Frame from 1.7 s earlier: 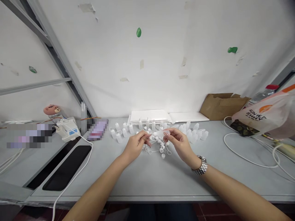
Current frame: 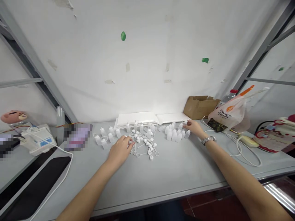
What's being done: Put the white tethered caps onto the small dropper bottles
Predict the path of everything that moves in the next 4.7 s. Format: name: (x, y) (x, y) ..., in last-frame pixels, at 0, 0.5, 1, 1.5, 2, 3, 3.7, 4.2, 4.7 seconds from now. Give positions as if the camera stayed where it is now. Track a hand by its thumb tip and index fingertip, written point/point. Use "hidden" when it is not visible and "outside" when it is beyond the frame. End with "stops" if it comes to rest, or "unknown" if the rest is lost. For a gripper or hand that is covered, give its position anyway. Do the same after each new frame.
small translucent dropper bottle: (186, 123) (140, 123) (115, 139) stops
white tethered cap: (189, 122) (142, 121) (117, 135) hidden hidden hidden hidden hidden hidden
small translucent dropper bottle: hidden hidden hidden hidden (159, 126) (150, 133) (147, 135) (146, 138) (145, 139)
white tethered cap: hidden hidden hidden hidden hidden (135, 148) (137, 136) (140, 138) (139, 138)
left hand: (133, 141)/(132, 143) (147, 153)/(144, 152) (151, 160)/(144, 163) (133, 142)/(135, 138) (136, 141)/(140, 138) (135, 150)/(135, 152) (135, 134)/(135, 136) (140, 138)/(139, 135) (141, 140)/(141, 137)
right hand: (183, 125)/(187, 126) (140, 127)/(140, 122) (118, 141)/(118, 135) (165, 124)/(163, 124) (162, 127)/(160, 129) (149, 136)/(149, 133) (149, 137)/(149, 134) (147, 140)/(148, 137) (148, 139)/(147, 140)

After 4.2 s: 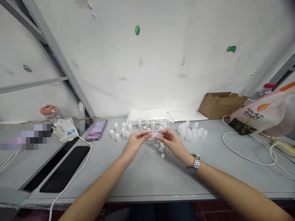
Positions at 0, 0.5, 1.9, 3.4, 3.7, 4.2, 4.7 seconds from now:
right hand: (158, 137)/(159, 134) (159, 137)/(159, 137) (161, 135)/(161, 137) (163, 133)/(162, 137) (161, 133)/(161, 137) (160, 136)/(160, 134) (161, 131)/(161, 141)

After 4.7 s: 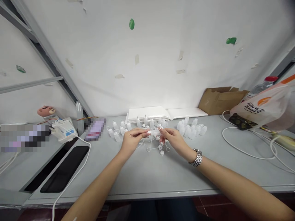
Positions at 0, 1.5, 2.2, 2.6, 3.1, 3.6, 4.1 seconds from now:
small translucent dropper bottle: (155, 132) (156, 132) (156, 134) (156, 134) (157, 131) (161, 126) (162, 126)
right hand: (160, 129)/(159, 139) (158, 132)/(157, 131) (159, 130)/(159, 142) (158, 132)/(158, 137) (161, 127)/(160, 138) (164, 126)/(164, 127) (165, 126)/(164, 126)

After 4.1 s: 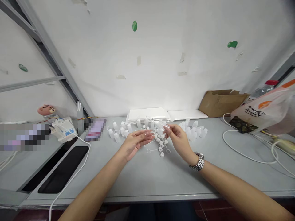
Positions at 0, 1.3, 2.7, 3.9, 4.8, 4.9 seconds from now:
small translucent dropper bottle: (162, 127) (161, 128) (157, 135) (156, 135) (156, 136) (156, 132)
left hand: (148, 132)/(151, 131) (146, 133)/(148, 129) (143, 131)/(144, 132) (147, 132)/(147, 134) stops
right hand: (166, 127)/(165, 128) (165, 129)/(165, 128) (160, 139)/(158, 134) (159, 138)/(159, 136) (158, 137)/(156, 135) (160, 133)/(158, 131)

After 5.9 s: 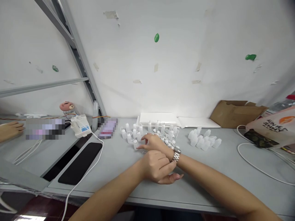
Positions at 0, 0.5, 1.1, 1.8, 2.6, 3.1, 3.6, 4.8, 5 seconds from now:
small translucent dropper bottle: hidden hidden (180, 129) (174, 131) (165, 139) (165, 139) (166, 135) (167, 135) (173, 135)
white tethered cap: hidden hidden hidden (154, 136) (155, 132) (158, 133) (159, 133) (161, 133) (159, 136)
left hand: (178, 176)/(175, 170) (165, 145)/(166, 131) (153, 140)/(158, 133) (153, 139)/(155, 140) (154, 132)/(154, 129) (159, 133)/(158, 131) (157, 130)/(158, 131) (161, 133)/(162, 132) (157, 138)/(161, 134)
right hand: (138, 147)/(141, 142) (182, 129)/(179, 129) (183, 130)/(181, 129) (177, 136)/(177, 134) (168, 145)/(170, 142) (168, 144)/(170, 142) (170, 140)/(170, 139) (172, 139)/(169, 141) (175, 135)/(173, 137)

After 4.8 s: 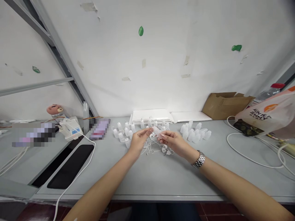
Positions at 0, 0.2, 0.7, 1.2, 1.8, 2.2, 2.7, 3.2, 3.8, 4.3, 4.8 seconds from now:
small translucent dropper bottle: (157, 131) (163, 131) (162, 133) (161, 132) (158, 133) (156, 134) (158, 134) (158, 135) (158, 135) (158, 137) (157, 138)
left hand: (152, 130)/(153, 128) (149, 135)/(154, 131) (147, 137)/(152, 136) (150, 135)/(153, 133) (149, 128)/(150, 126) (150, 130)/(151, 128) (152, 132)/(152, 129) (153, 133)/(153, 130) (152, 130)/(152, 130) (153, 131)/(152, 129) (154, 133)/(153, 131)
right hand: (161, 135)/(160, 137) (165, 130)/(163, 132) (164, 132)/(163, 134) (163, 133)/(161, 136) (162, 134)/(160, 138) (160, 135)/(158, 138) (162, 133)/(161, 141) (159, 136)/(158, 140) (158, 137)/(159, 139) (158, 139)/(160, 141) (157, 139)/(158, 142)

